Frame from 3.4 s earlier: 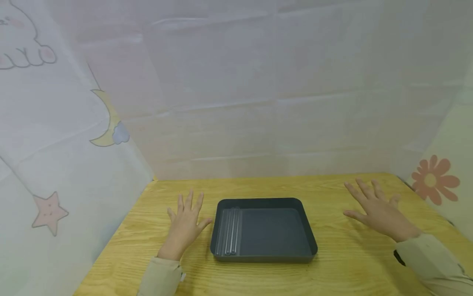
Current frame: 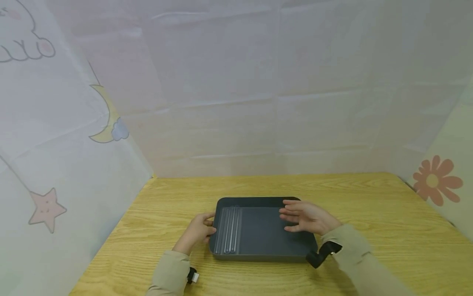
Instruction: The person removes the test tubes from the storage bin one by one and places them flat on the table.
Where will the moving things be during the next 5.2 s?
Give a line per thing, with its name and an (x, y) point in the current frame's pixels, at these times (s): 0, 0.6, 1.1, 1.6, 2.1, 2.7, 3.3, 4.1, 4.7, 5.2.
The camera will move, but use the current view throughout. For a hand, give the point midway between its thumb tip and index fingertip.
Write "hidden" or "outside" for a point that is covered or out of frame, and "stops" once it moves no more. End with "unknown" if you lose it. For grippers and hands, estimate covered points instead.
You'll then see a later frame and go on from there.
clear glass test tube: (239, 230) (239, 230) (239, 230) (239, 230) (239, 230) (239, 230) (238, 230) (253, 225) (264, 224) (273, 224)
right hand: (290, 205) (280, 207) (270, 209) (259, 213) (253, 217) (246, 221) (243, 223) (255, 213) (264, 211) (272, 210)

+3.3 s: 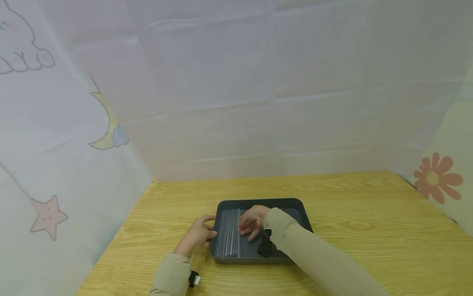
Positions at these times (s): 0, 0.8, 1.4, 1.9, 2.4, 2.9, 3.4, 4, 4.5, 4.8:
clear glass test tube: (239, 233) (253, 227) (263, 226) (273, 225) (282, 225) (292, 222) (299, 223) (307, 223) (314, 222) (320, 223)
right hand: (243, 225) (255, 215) (264, 212) (271, 211) (282, 209) (291, 206) (297, 206) (304, 205) (311, 206) (316, 207)

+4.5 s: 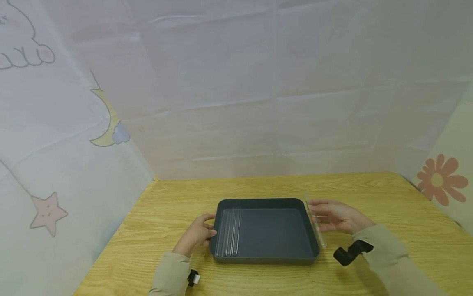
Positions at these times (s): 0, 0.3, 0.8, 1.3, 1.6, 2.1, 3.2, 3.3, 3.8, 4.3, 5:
clear glass test tube: (315, 223) (321, 223) (325, 224) (329, 226) (329, 226) (331, 226) (333, 228) stops
right hand: (312, 206) (317, 207) (324, 209) (325, 210) (328, 211) (330, 212) (333, 212) (333, 210) (326, 197) (317, 193) (300, 195)

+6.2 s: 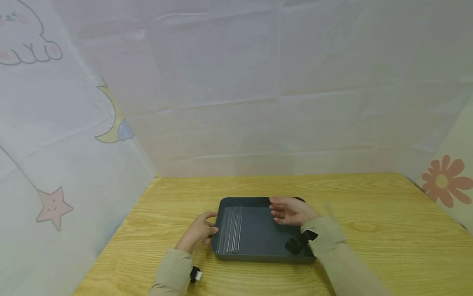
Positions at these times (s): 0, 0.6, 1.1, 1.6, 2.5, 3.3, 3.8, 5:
clear glass test tube: (238, 229) (238, 229) (238, 229) (238, 229) (238, 229) (239, 230) (245, 226) (273, 221)
right hand: (275, 200) (264, 204) (255, 207) (250, 212) (240, 218) (243, 215) (245, 209) (272, 203)

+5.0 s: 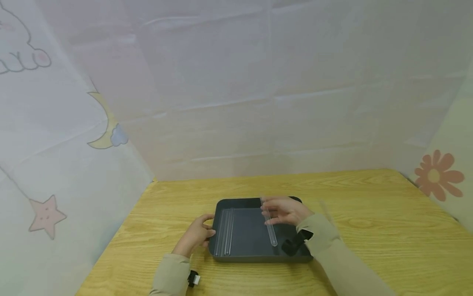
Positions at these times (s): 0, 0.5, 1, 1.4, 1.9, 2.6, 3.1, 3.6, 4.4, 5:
clear glass test tube: (269, 221) (279, 221) (286, 220) (292, 220) (303, 220) (312, 219) (319, 219) (332, 220) (344, 221) (348, 222)
right hand: (268, 203) (276, 203) (286, 201) (292, 200) (303, 200) (311, 200) (319, 201) (331, 201) (340, 202) (349, 207)

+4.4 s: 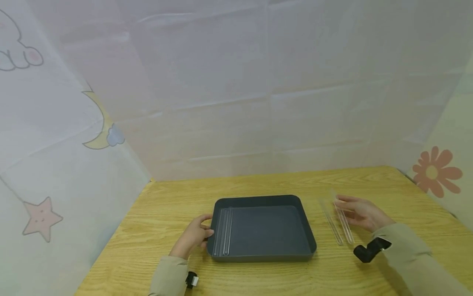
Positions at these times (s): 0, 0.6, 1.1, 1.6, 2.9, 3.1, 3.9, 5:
right hand: (339, 200) (348, 205) (346, 205) (344, 208) (337, 194) (330, 193) (307, 193) (279, 196)

